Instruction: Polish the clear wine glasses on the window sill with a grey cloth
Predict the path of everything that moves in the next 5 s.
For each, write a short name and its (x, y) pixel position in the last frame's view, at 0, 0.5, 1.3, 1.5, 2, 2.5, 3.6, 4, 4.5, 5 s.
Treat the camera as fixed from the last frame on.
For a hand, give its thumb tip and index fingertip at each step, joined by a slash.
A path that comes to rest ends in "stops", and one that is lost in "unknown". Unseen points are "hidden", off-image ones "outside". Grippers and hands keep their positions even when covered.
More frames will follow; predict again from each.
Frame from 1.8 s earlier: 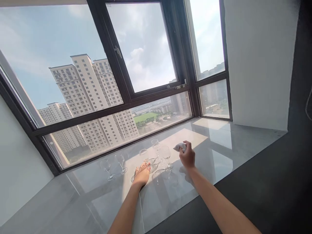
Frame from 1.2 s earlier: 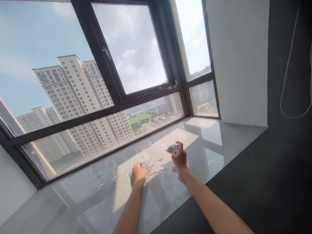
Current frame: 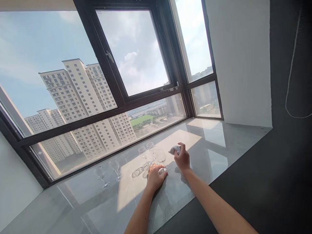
grey cloth: (175, 150) (176, 150) (176, 151) (176, 151) (143, 180) (146, 174) (151, 171) (148, 173) (147, 178) (177, 153)
small clear wine glass: (117, 169) (117, 169) (118, 169) (120, 170) (144, 172) (143, 174) (144, 173) (143, 173) hidden hidden
left hand: (166, 172)/(165, 168) (150, 169)/(152, 171) (121, 175)/(118, 172) (122, 174)/(124, 174) (136, 175)/(140, 175) (135, 179)/(140, 180) (135, 180)/(135, 183) (136, 178)/(137, 183) unknown
right hand: (177, 150)/(178, 144) (177, 151)/(178, 144) (177, 151)/(178, 145) (177, 151)/(179, 145) (152, 182)/(145, 174) (151, 176)/(147, 167) (153, 171)/(153, 164) (153, 176)/(150, 167) (149, 179)/(151, 170) (177, 153)/(177, 147)

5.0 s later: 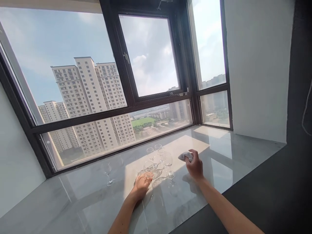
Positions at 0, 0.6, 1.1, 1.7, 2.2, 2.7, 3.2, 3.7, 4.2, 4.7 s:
grey cloth: (186, 157) (180, 158) (181, 159) (182, 159) (182, 160) (185, 158) (156, 188) (166, 165) (162, 178) (186, 151)
small clear wine glass: (108, 173) (108, 173) (108, 173) (108, 173) (114, 170) (170, 182) (163, 182) (160, 175) (158, 179) (159, 175)
right hand: (186, 157)/(187, 151) (183, 159)/(182, 153) (184, 160)/(182, 153) (184, 160)/(184, 153) (184, 160)/(184, 153) (186, 158)/(187, 152) (163, 193)/(153, 185) (171, 167)/(166, 158) (166, 180)/(159, 166) (185, 151)/(191, 147)

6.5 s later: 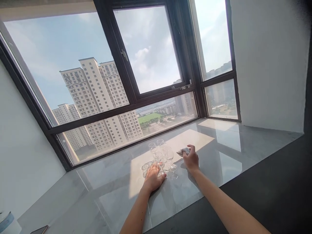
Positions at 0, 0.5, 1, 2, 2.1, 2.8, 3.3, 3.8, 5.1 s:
small clear wine glass: (156, 156) (156, 156) (154, 156) (149, 158) (149, 158) (151, 159) stops
left hand: (165, 174)/(162, 165) (165, 174)/(163, 167) (163, 174)/(160, 168) (160, 172)/(156, 168) (159, 173)/(156, 167) (158, 174)/(157, 166) (161, 174)/(159, 166) (160, 172)/(159, 168) (164, 171)/(163, 168)

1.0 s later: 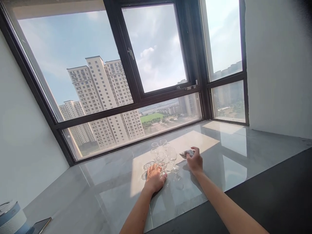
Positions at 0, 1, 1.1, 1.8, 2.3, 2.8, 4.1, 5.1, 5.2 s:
small clear wine glass: (156, 156) (152, 157) (151, 158) (153, 158) (154, 158) (154, 158) (156, 158) (148, 161) (146, 160)
small clear wine glass: (162, 161) (160, 159) (160, 160) (161, 161) (161, 161) (161, 161) (163, 161) (155, 162) (153, 162)
left hand: (166, 175)/(162, 169) (162, 173)/(159, 168) (161, 173)/(158, 167) (160, 174)/(159, 166) (163, 174)/(161, 166) (163, 173)/(162, 168) (167, 172)/(165, 168) (158, 174)/(158, 170) (156, 176)/(155, 170)

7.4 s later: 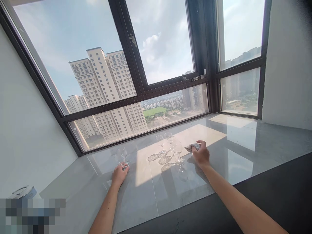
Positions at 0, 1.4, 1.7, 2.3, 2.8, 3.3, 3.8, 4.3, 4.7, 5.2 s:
left hand: (127, 167)/(127, 165) (124, 170)/(125, 166) (124, 171)/(126, 166) (124, 170)/(126, 167) (124, 170)/(126, 168) (124, 170)/(126, 168) (122, 168)/(122, 169) (131, 165)/(133, 165) (179, 160)/(175, 154) (180, 162)/(179, 157)

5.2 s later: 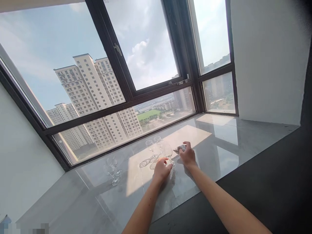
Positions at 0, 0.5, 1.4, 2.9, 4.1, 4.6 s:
small clear wine glass: (150, 147) (150, 147) (150, 147) (125, 161) stops
large clear wine glass: (167, 154) (144, 175) (105, 185) stops
clear wine glass: (161, 148) (161, 148) (161, 148) (161, 148) (158, 156) (129, 169)
left hand: (170, 165)/(169, 161) (150, 187)/(149, 187) (125, 192)/(122, 203) (130, 167)/(132, 170) (168, 173)/(166, 165) (136, 181)/(133, 175)

